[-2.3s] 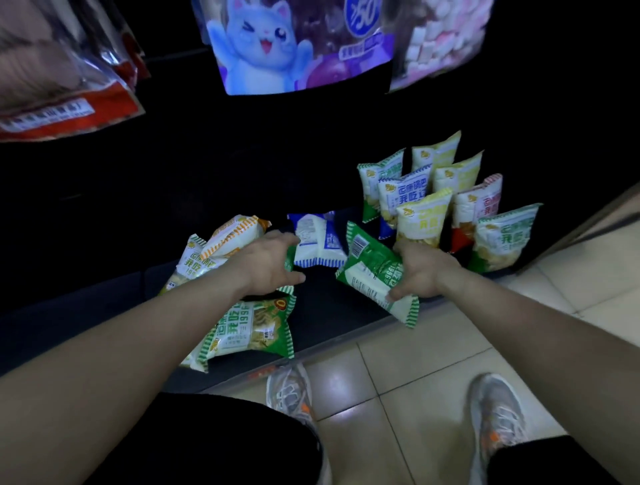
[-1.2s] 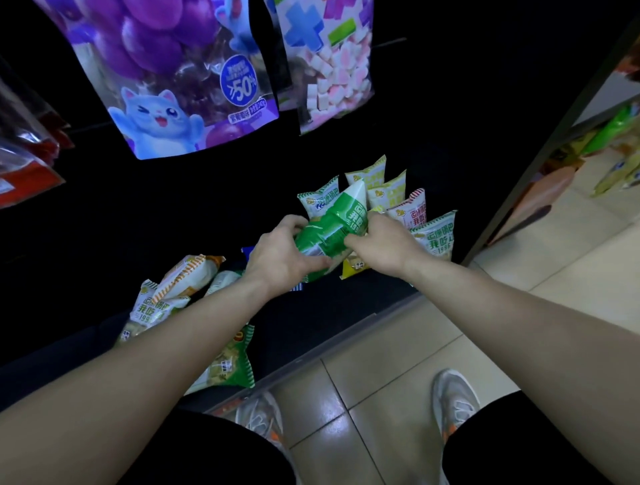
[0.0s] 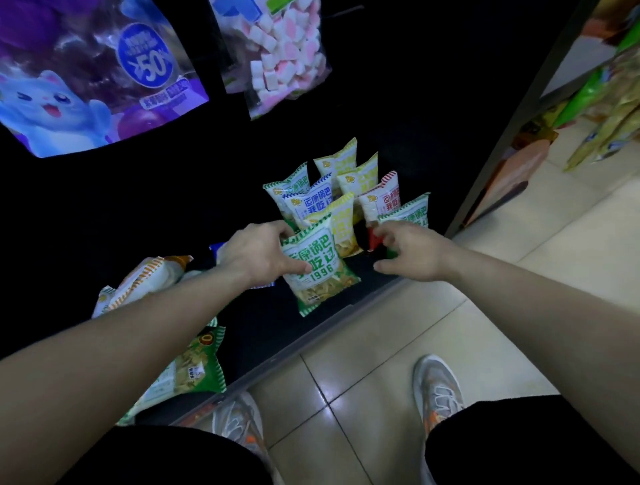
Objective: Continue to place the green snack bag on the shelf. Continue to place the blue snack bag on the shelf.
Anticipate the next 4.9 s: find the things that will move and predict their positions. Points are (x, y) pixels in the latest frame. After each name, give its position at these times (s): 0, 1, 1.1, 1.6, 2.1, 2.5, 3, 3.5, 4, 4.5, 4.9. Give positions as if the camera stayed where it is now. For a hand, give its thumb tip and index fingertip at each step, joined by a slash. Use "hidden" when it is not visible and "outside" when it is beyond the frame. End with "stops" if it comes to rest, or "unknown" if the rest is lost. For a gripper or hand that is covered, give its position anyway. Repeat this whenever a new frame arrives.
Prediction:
green snack bag: (318, 265) (361, 255) (350, 259) stops
blue snack bag: (218, 250) (218, 250) (218, 250) (218, 250) (230, 265) (227, 259) (236, 249) (268, 284) (255, 256) (251, 221) (253, 219)
left hand: (315, 267)/(289, 229) (356, 250)/(331, 218) (339, 252)/(316, 217) (177, 310)/(156, 276) (177, 294)/(157, 271) (181, 291)/(162, 267) (190, 264)/(167, 226) (241, 277)/(223, 244) (246, 248)/(229, 229) (241, 218)/(228, 205) (238, 215)/(230, 201)
right hand: (372, 265)/(374, 231) (402, 277)/(401, 251) (381, 270)/(383, 245) (257, 283)/(263, 256) (232, 270)/(256, 261) (245, 275)/(245, 254) (246, 223)/(251, 223) (268, 231)/(275, 235) (304, 223)/(306, 221) (306, 247)/(303, 235) (300, 256)/(298, 243)

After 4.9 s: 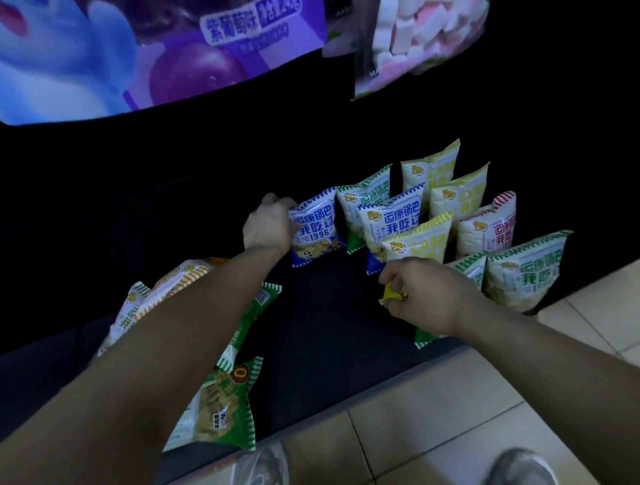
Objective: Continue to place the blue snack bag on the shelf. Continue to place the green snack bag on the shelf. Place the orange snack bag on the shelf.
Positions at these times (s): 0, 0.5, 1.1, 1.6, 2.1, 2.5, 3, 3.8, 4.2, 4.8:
green snack bag: (250, 320) (250, 320) (250, 320) (222, 316) (276, 322) (276, 325) (324, 334) (331, 258) (323, 262) (323, 262)
left hand: (299, 222)/(291, 202) (293, 227)/(278, 192) (136, 365)/(127, 319) (155, 342)/(143, 301) (171, 339)/(161, 297) (190, 330)/(181, 284) (311, 343)/(300, 273) (322, 258)/(307, 224) (298, 256)/(286, 216) (135, 369)/(128, 316)
right hand: (382, 300)/(378, 277) (359, 306)/(359, 278) (239, 325)/(250, 293) (223, 355)/(222, 310) (292, 302)/(291, 296) (278, 333)/(290, 295) (346, 326)/(352, 258) (403, 323)/(399, 291) (370, 319)/(369, 287) (226, 331)/(222, 286)

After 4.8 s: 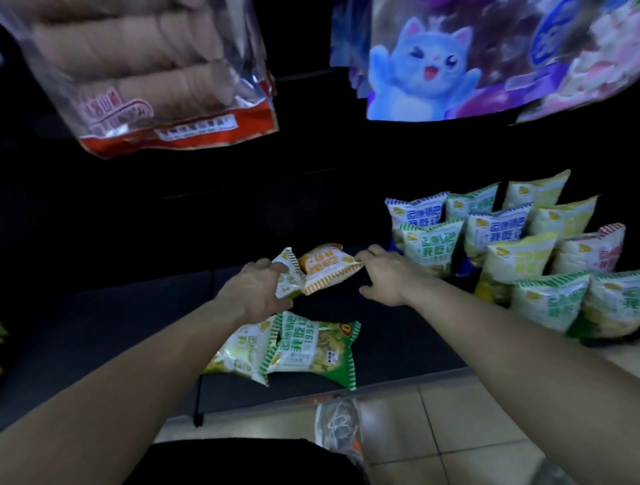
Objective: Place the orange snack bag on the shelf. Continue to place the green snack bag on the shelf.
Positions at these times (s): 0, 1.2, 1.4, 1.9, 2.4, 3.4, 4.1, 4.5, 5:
orange snack bag: (329, 267) (485, 279) (506, 274) (511, 225) (547, 234) (502, 263) (451, 280) (459, 280) (457, 268)
left hand: (293, 300)/(286, 262) (479, 313)/(462, 238) (523, 308)/(474, 234) (548, 236)/(485, 198) (517, 236)/(512, 199) (498, 264)/(480, 220) (448, 284)/(440, 247) (455, 283)/(443, 240) (344, 316)/(341, 275)
right hand: (360, 289)/(356, 255) (516, 281)/(515, 256) (560, 258)/(573, 204) (545, 239)/(538, 202) (541, 243)/(561, 193) (523, 282)/(526, 227) (571, 307)/(580, 264) (539, 310)/(539, 267) (430, 312)/(424, 270)

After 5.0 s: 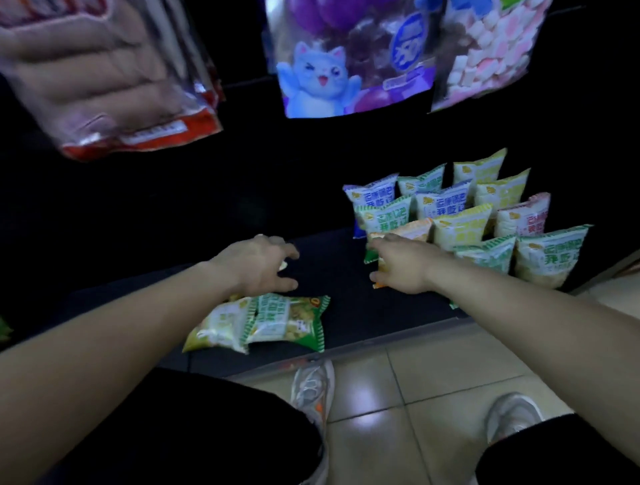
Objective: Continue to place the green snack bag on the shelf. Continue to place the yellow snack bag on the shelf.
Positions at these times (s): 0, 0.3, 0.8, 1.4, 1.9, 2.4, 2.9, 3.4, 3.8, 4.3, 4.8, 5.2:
green snack bag: (286, 320) (286, 320) (289, 317) (356, 255) (409, 278) (424, 286) (429, 286) (418, 290) stops
yellow snack bag: (221, 326) (221, 326) (221, 326) (221, 326) (221, 326) (221, 326) (221, 326) (221, 326) (221, 326) (217, 330) (239, 327) (296, 266)
left hand: (298, 280)/(297, 249) (239, 302)/(234, 270) (243, 301)/(239, 275) (343, 268)/(335, 227) (411, 288)/(402, 241) (426, 290)/(420, 251) (423, 277)/(408, 234) (259, 313)/(244, 268) (169, 344)/(162, 308) (167, 331)/(158, 305) (225, 353)/(232, 293) (283, 310)/(270, 266)
right hand: (369, 272)/(367, 240) (304, 312)/(304, 290) (296, 332)/(306, 296) (362, 290)/(376, 232) (495, 290)/(507, 248) (496, 292)/(503, 258) (484, 289)/(489, 248) (364, 318)/(369, 269) (234, 326)/(246, 299) (214, 352)/(234, 320) (255, 357)/(244, 296) (315, 290)/(325, 221)

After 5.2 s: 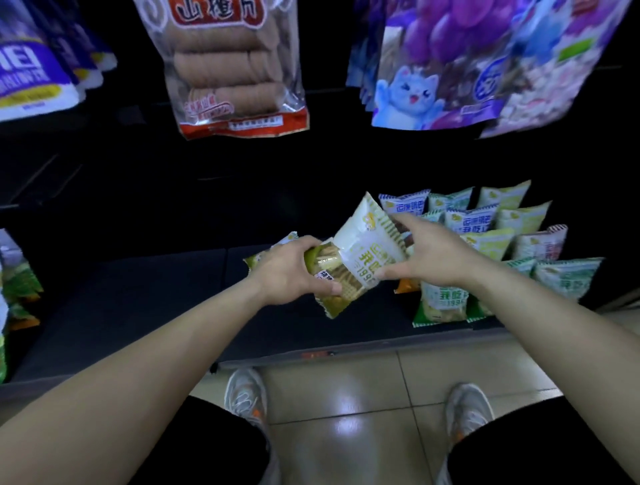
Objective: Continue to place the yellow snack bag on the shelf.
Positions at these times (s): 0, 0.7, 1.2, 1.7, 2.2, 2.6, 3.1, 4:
yellow snack bag: (357, 255) (393, 265) (355, 234) (359, 223) (355, 214) stops
yellow snack bag: (272, 251) (272, 251) (272, 251) (272, 251) (272, 251) (272, 251) (272, 258) (304, 255)
left hand: (344, 291)/(328, 253) (385, 270)/(380, 223) (354, 234)/(336, 206) (351, 224)/(342, 202) (318, 229)/(309, 208) (244, 277)/(235, 255) (239, 273)/(235, 254) (292, 263)/(288, 227)
right hand: (373, 278)/(383, 219) (403, 279)/(396, 223) (416, 248)/(423, 219) (415, 264)/(421, 241) (367, 251)/(372, 232) (305, 262)/(316, 247) (282, 262)/(302, 259) (317, 239)/(311, 226)

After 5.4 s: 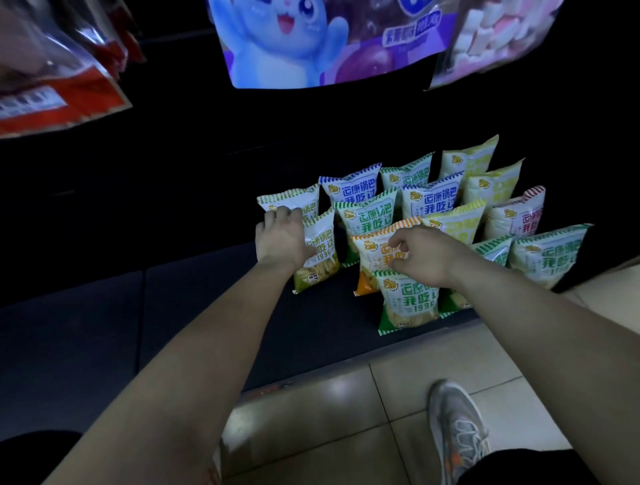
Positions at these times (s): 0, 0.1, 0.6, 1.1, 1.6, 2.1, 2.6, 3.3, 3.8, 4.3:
green snack bag: (487, 258) (487, 258) (487, 258) (471, 280) (471, 278) (496, 272) (488, 275) (487, 275) (485, 273) (491, 274)
green snack bag: (408, 299) (408, 299) (408, 299) (425, 298) (431, 293) (411, 283) stops
left hand: (319, 248)/(296, 211) (321, 247)/(299, 210) (352, 285)/(334, 238) (430, 307)/(419, 245) (437, 305)/(421, 250) (505, 295)/(496, 230) (486, 291)/(485, 238) (484, 287)/(488, 236) (477, 286)/(489, 236) (485, 288)/(495, 233)
right hand: (385, 259)/(390, 240) (384, 260)/(388, 238) (434, 303)/(433, 261) (503, 306)/(489, 234) (514, 294)/(485, 240) (537, 302)/(555, 228) (537, 293)/(545, 233) (527, 289)/(543, 234) (530, 283)/(550, 236) (529, 282)/(561, 231)

